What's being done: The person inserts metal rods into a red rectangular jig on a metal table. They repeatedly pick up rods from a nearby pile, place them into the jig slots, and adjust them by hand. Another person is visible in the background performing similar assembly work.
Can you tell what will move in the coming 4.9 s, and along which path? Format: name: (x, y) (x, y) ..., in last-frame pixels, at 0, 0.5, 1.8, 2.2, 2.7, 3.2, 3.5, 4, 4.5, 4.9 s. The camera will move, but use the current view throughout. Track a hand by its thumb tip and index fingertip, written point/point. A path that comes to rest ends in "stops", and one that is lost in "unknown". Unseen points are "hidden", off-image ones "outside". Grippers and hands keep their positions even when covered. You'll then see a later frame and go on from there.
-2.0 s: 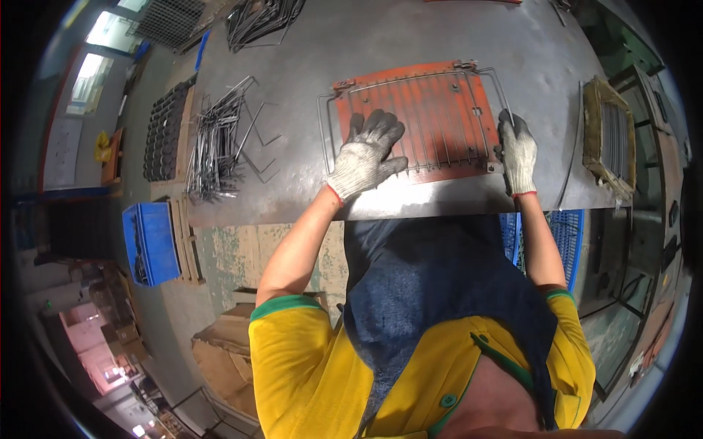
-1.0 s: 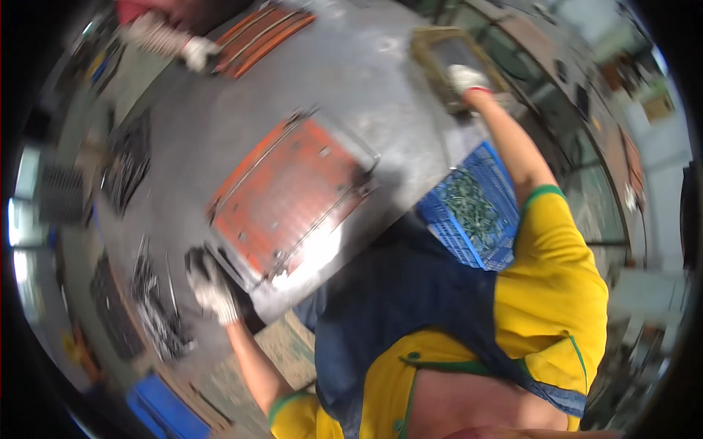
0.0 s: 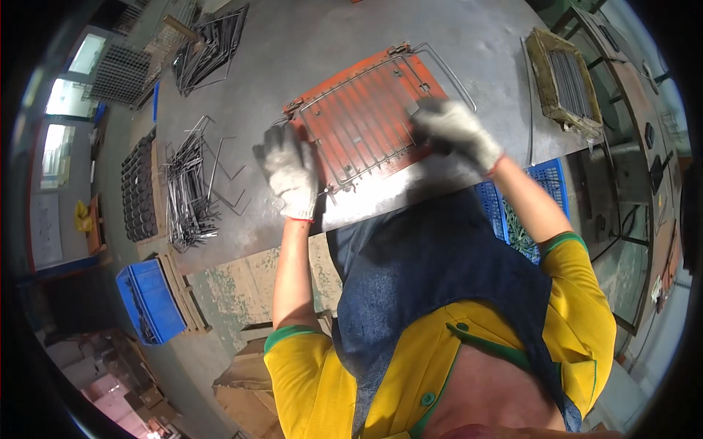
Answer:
straight metal rod: (411, 112) (338, 138) hidden hidden hidden hidden hidden hidden hidden hidden
bent metal wire: (215, 167) (215, 167) (215, 153) (375, 95) (416, 99) hidden hidden hidden hidden hidden
bent metal wire: hidden hidden hidden hidden hidden hidden hidden (213, 156) (233, 136) (277, 160)
left hand: (306, 142)/(297, 128) (338, 129)/(333, 113) (208, 136)/(215, 140) (386, 98)/(394, 98) (421, 92)/(409, 95) (427, 100)/(414, 83) (428, 98)/(414, 80) (326, 97)/(313, 79) (246, 151)/(245, 152) (288, 176)/(280, 179)
right hand: (421, 111)/(417, 112) (350, 158)/(357, 152) (410, 155)/(400, 140) (410, 160)/(407, 133) (439, 126)/(437, 126) (448, 120)/(453, 114) (457, 119)/(456, 99) (479, 96)/(473, 83) (474, 98)/(473, 88) (471, 102)/(471, 89)

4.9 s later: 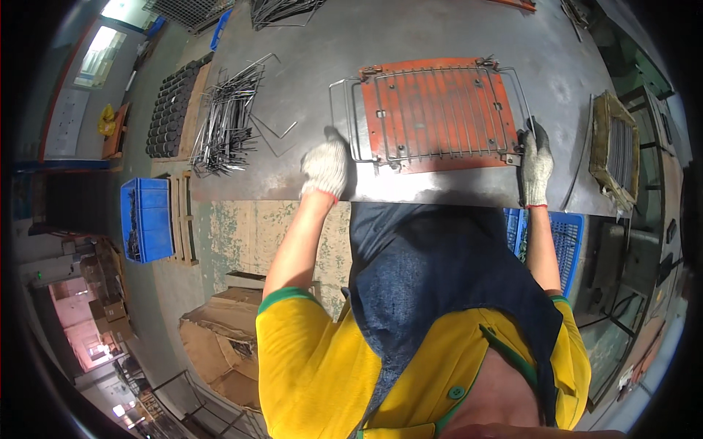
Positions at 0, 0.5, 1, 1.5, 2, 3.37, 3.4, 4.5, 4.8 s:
red jig with wire rack: (437, 115) (437, 115) (437, 115) (437, 115) (437, 115) (445, 113) (449, 110) (509, 40) (509, 40)
bent metal wire: (332, 119) (329, 162) (390, 103) (401, 99) hidden hidden hidden hidden hidden
bent metal wire: hidden hidden hidden hidden hidden hidden hidden (271, 83) (301, 84)
left hand: (336, 139)/(326, 139) (330, 188)/(339, 181) (406, 136)/(412, 129) (396, 117)/(391, 95) (395, 118)/(393, 101) (368, 149)/(374, 168) (380, 147)/(387, 167) (283, 96)/(282, 95) (308, 106)/(309, 103)
right hand: (529, 133)/(532, 122) (547, 132)/(550, 118) (421, 153)/(416, 135) (405, 162)/(397, 144) (388, 169)/(393, 164) (481, 188)/(483, 174) (480, 187)/(482, 173) (504, 173)/(503, 165) (505, 172)/(503, 165)

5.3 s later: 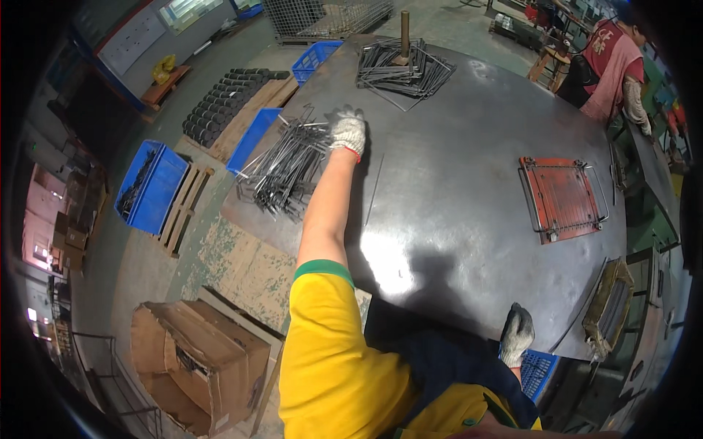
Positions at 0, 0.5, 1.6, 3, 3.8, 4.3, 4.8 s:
bent metal wire: (375, 191) (375, 191) (375, 191) hidden hidden (391, 212) (415, 240)
bent metal wire: hidden hidden (356, 192) hidden hidden (381, 210) (409, 233)
left hand: (356, 123)/(355, 114) (354, 128)/(352, 126) (274, 124)/(263, 132) (426, 252)/(429, 226) (401, 245)/(394, 225) (422, 237)/(414, 217) (432, 249)/(431, 229)
right hand: (517, 314)/(517, 308) (516, 319)/(516, 313) (519, 318)/(518, 312) (501, 308)/(509, 297) (495, 310)/(504, 297) (508, 311)/(511, 301) (510, 311)/(513, 301)

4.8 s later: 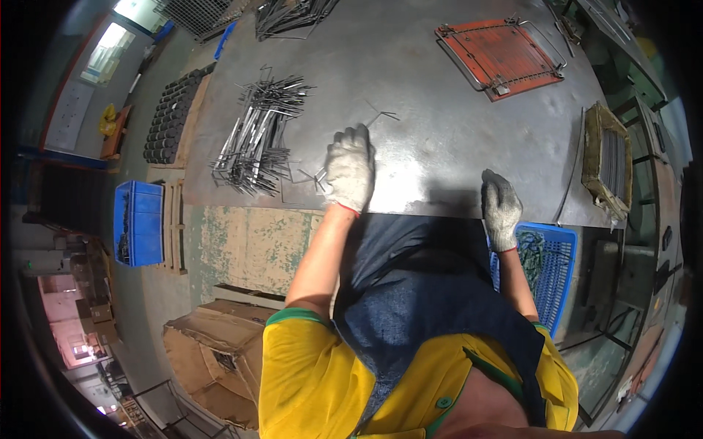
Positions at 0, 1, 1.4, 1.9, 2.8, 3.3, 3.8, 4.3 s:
bent metal wire: (354, 145) (343, 135) (321, 138) (317, 135) (370, 167) (400, 160) stops
bent metal wire: (349, 143) (336, 134) (318, 137) (315, 136) (366, 167) (370, 166) (382, 169) (320, 153)
left hand: (369, 145)/(358, 126) (345, 133)/(339, 129) (322, 139)/(317, 130) (315, 139)/(311, 133) (375, 175)/(364, 168) (377, 204)/(359, 177) (360, 212)/(366, 189) (325, 179)/(320, 163)
right hand: (488, 185)/(488, 174) (485, 187)/(485, 174) (485, 186)/(485, 174) (485, 187)/(485, 175) (391, 230)/(398, 216) (401, 216)/(402, 209) (411, 222)/(408, 209) (409, 222)/(408, 208)

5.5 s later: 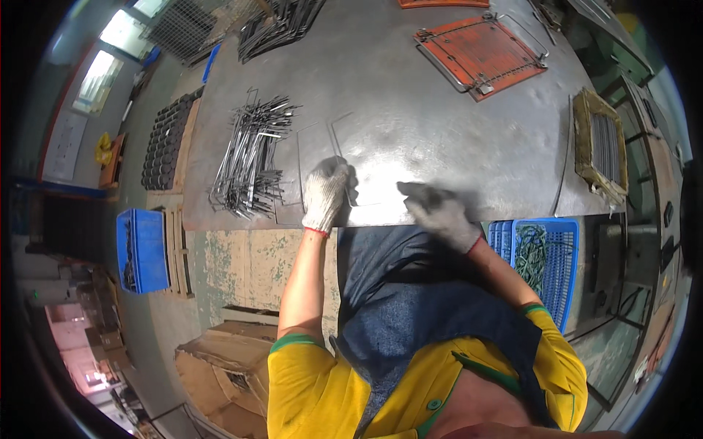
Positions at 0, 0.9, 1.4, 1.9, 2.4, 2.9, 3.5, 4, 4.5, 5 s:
orange-red jig with handled wire frame: (444, 3) (444, 3) (366, 32) (392, 50) (425, 123) (429, 135) stops
bent metal wire: (339, 157) (304, 165) stops
bundle of straight metal rods: hidden hidden hidden hidden (596, 147) (599, 137) (618, 137) (459, 174) (449, 170) (456, 200)
left hand: (345, 165)/(342, 163) (380, 133)/(369, 113) (337, 64)/(310, 81) (341, 111)/(331, 108) (347, 163)/(317, 144) (349, 150)/(327, 130) (348, 146)/(324, 127) (465, 174)/(466, 160) (455, 175)/(456, 157) (468, 214)/(474, 197)
right hand: (409, 202)/(404, 186) (523, 148)/(521, 145) (521, 155)/(524, 145) (524, 141)/(526, 128) (584, 138)/(582, 139) (591, 142)/(587, 145) (621, 116)/(615, 114) (452, 198)/(458, 186) (454, 199)/(443, 186) (447, 215)/(440, 197)

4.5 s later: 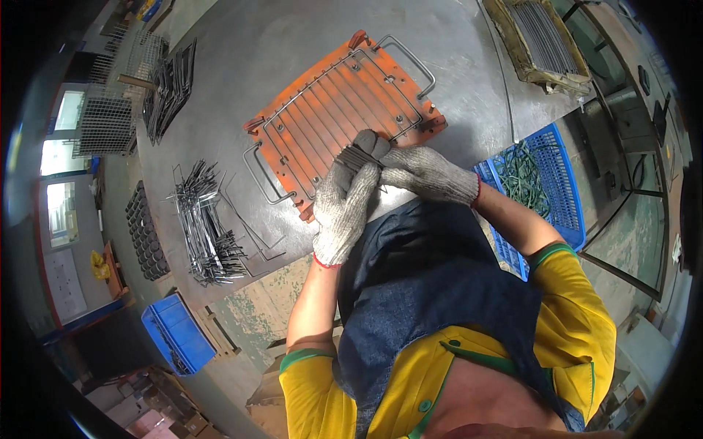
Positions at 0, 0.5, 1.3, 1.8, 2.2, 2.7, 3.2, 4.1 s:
bundle of straight metal rods: (368, 158) (390, 184) (369, 134) (364, 98) (366, 102) (376, 110) (347, 126) (334, 130)
left hand: (371, 166)/(367, 143) (404, 199)/(402, 177) (367, 109)/(383, 117) (358, 82)/(363, 94) (365, 87)/(363, 70) (401, 99)/(389, 72) (351, 123)/(342, 97) (316, 164)/(310, 135)
right hand: (390, 181)/(373, 174) (391, 202)/(378, 184) (380, 162)/(373, 167) (366, 131)/(360, 133) (393, 124)/(386, 114) (414, 82)/(417, 66) (413, 79)/(416, 59) (416, 73)/(418, 63)

